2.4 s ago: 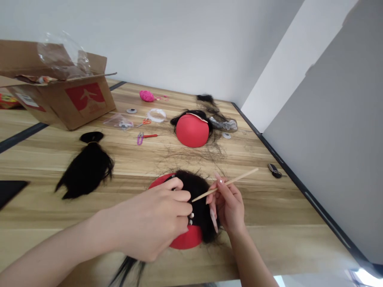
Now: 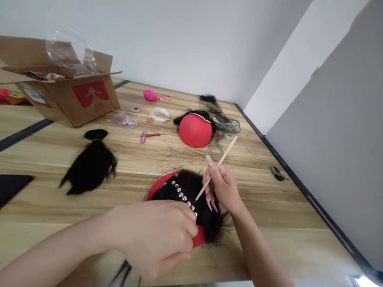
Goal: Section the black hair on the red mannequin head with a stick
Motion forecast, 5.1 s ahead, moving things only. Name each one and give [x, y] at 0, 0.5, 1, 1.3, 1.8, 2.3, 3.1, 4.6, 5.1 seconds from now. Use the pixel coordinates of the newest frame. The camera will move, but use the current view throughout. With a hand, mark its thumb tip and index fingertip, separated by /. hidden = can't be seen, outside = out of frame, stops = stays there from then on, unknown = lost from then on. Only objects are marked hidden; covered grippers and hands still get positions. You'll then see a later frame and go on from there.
thin wooden stick: [216, 169] [226, 177] [231, 183] [230, 184] [228, 181] [229, 180] [231, 176] [252, 199] [249, 213]
left hand: [183, 262]/[167, 261] [183, 264]/[168, 263] [179, 281]/[167, 276] [178, 273]/[167, 271] [180, 265]/[170, 265] [185, 262]/[172, 264] [184, 235]/[166, 237] [173, 233]/[157, 233] [173, 234]/[156, 232]
right hand: [208, 160]/[207, 182] [220, 171]/[213, 184] [222, 178]/[213, 192] [222, 180]/[215, 194] [223, 174]/[212, 190] [226, 173]/[216, 189] [229, 169]/[221, 179] [209, 188]/[208, 210] [204, 198]/[205, 209]

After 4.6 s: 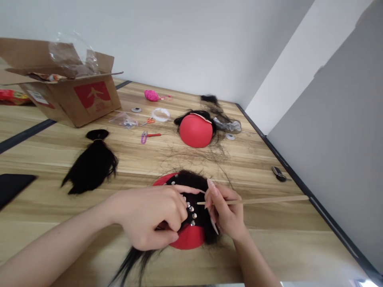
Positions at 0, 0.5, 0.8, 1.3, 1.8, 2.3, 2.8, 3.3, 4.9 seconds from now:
thin wooden stick: [253, 200] [249, 215] [249, 215] [256, 226] [249, 214] [243, 191] [236, 187] [233, 186] [227, 185]
left hand: [172, 234]/[156, 234] [172, 235]/[155, 233] [172, 235]/[155, 233] [172, 234]/[156, 234] [173, 232]/[154, 236] [184, 228]/[163, 236] [192, 214]/[182, 220] [184, 213]/[183, 218] [177, 231]/[173, 236]
right hand: [209, 189]/[207, 211] [204, 200]/[205, 210] [204, 200]/[205, 213] [203, 204]/[208, 216] [203, 198]/[204, 210] [211, 188]/[206, 205] [216, 184]/[206, 200] [215, 183]/[207, 199] [214, 182]/[208, 196]

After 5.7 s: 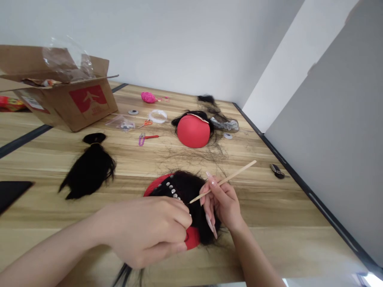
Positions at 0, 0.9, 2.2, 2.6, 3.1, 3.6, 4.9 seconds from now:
left hand: [180, 244]/[159, 255] [177, 251]/[162, 261] [184, 209]/[177, 219] [181, 209]/[178, 221] [181, 212]/[179, 223] [183, 208]/[180, 221] [178, 229]/[173, 235]

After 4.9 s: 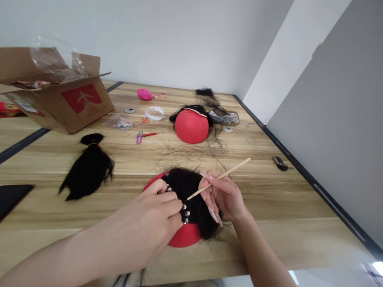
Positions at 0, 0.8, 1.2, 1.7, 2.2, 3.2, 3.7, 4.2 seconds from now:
thin wooden stick: [219, 179] [215, 174] [213, 174] [212, 174] [215, 175] [231, 226] [231, 241] [231, 243]
red mannequin head with black hair and silver pins: [180, 207] [179, 207] [178, 207] [177, 207] [177, 207] [172, 209] stops
left hand: [175, 227]/[170, 233] [174, 244]/[149, 253] [173, 241]/[149, 241] [173, 241]/[148, 238] [173, 241]/[149, 240] [169, 244]/[146, 247] stops
right hand: [207, 177]/[203, 189] [204, 174]/[201, 187] [204, 172]/[200, 187] [203, 172]/[202, 191] [204, 175]/[201, 187] [219, 218]/[209, 210] [217, 227]/[206, 219] [215, 229]/[206, 219]

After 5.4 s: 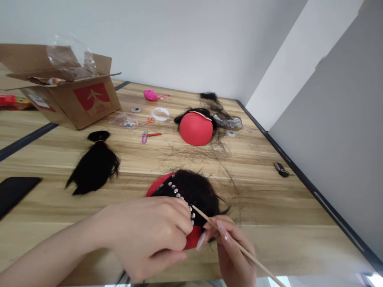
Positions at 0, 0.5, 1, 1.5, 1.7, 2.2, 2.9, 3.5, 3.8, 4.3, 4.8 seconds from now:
thin wooden stick: [238, 246] [239, 247] [239, 246] [239, 247] [239, 247] [239, 245] [240, 249] [235, 230] [232, 224] [230, 223] [237, 226]
red mannequin head with black hair and silver pins: [182, 210] [182, 210] [180, 212] [180, 212] [180, 213] [180, 215] [178, 214] stops
left hand: [179, 255]/[161, 260] [180, 251]/[159, 256] [176, 255]/[157, 256] [173, 265]/[152, 263] [173, 266]/[152, 264] [177, 254]/[155, 259] [168, 255]/[146, 261] [168, 248]/[147, 249] stops
right hand: [224, 234]/[212, 226] [224, 234]/[211, 229] [223, 233]/[210, 227] [222, 234]/[210, 227] [220, 235]/[210, 227] [223, 232]/[210, 228] [218, 234]/[206, 229] [224, 218]/[208, 216] [223, 213]/[205, 213] [227, 212]/[205, 219] [231, 215]/[212, 217]

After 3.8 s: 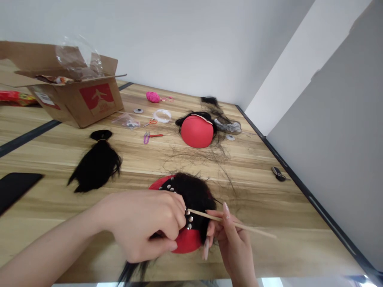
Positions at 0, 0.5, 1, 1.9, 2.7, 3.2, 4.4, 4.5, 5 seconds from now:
thin wooden stick: [232, 223] [230, 223] [237, 226] [240, 224] [237, 213] [234, 210] [236, 209] stops
red mannequin head with black hair and silver pins: [182, 213] [182, 213] [181, 213] [181, 212] [184, 207] [185, 206] [188, 204] stops
left hand: [172, 244]/[153, 241] [174, 244]/[153, 242] [175, 243]/[155, 242] [174, 240]/[152, 243] [175, 234]/[155, 237] [175, 228]/[156, 231] [173, 225]/[156, 228] [173, 223]/[156, 228] [172, 221]/[153, 222]
right hand: [223, 212]/[206, 213] [227, 212]/[206, 219] [231, 215]/[212, 217] [241, 213]/[223, 212] [243, 207]/[230, 205] [241, 206]/[228, 205] [241, 205]/[233, 204] [240, 205]/[233, 203] [238, 202]/[233, 203]

